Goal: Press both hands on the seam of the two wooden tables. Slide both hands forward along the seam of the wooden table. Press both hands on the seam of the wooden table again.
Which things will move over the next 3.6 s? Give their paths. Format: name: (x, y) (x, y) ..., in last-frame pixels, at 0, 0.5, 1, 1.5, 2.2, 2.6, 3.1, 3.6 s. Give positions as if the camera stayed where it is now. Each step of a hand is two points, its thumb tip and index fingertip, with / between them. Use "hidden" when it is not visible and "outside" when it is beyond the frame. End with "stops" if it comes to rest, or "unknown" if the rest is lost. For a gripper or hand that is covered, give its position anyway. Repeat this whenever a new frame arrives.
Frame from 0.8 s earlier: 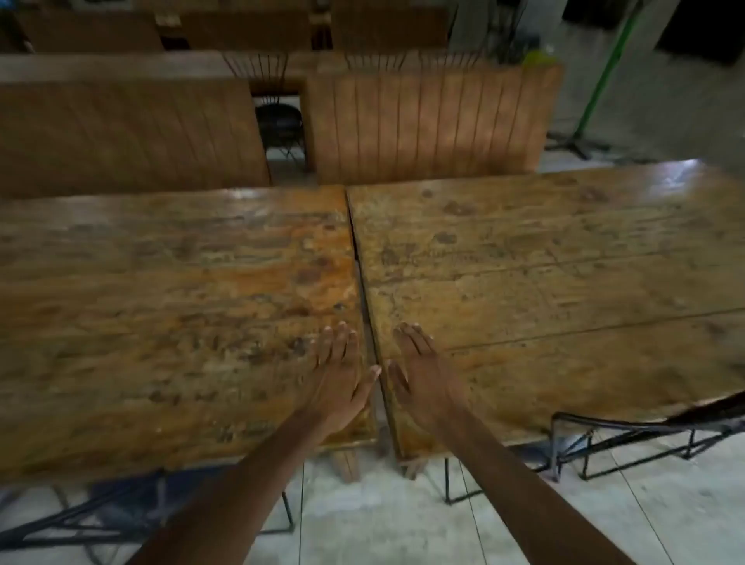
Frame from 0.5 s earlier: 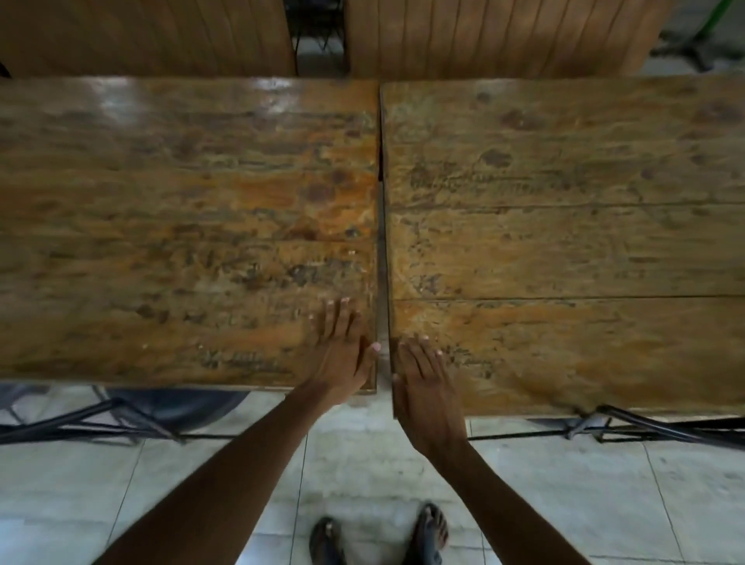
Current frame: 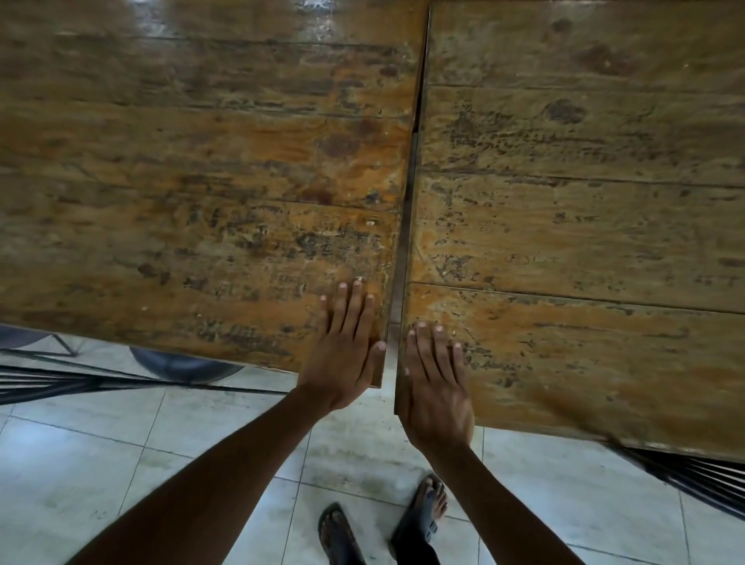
olive-brown wooden plank table: (600, 221) (606, 217) (621, 238) hidden hidden hidden hidden hidden
left hand: (382, 340)/(368, 297) (381, 339)/(367, 297) (225, 317)/(211, 257) outside outside outside outside outside
right hand: (406, 370)/(416, 332) (390, 342)/(404, 305) (252, 304)/(268, 253) outside outside outside outside outside

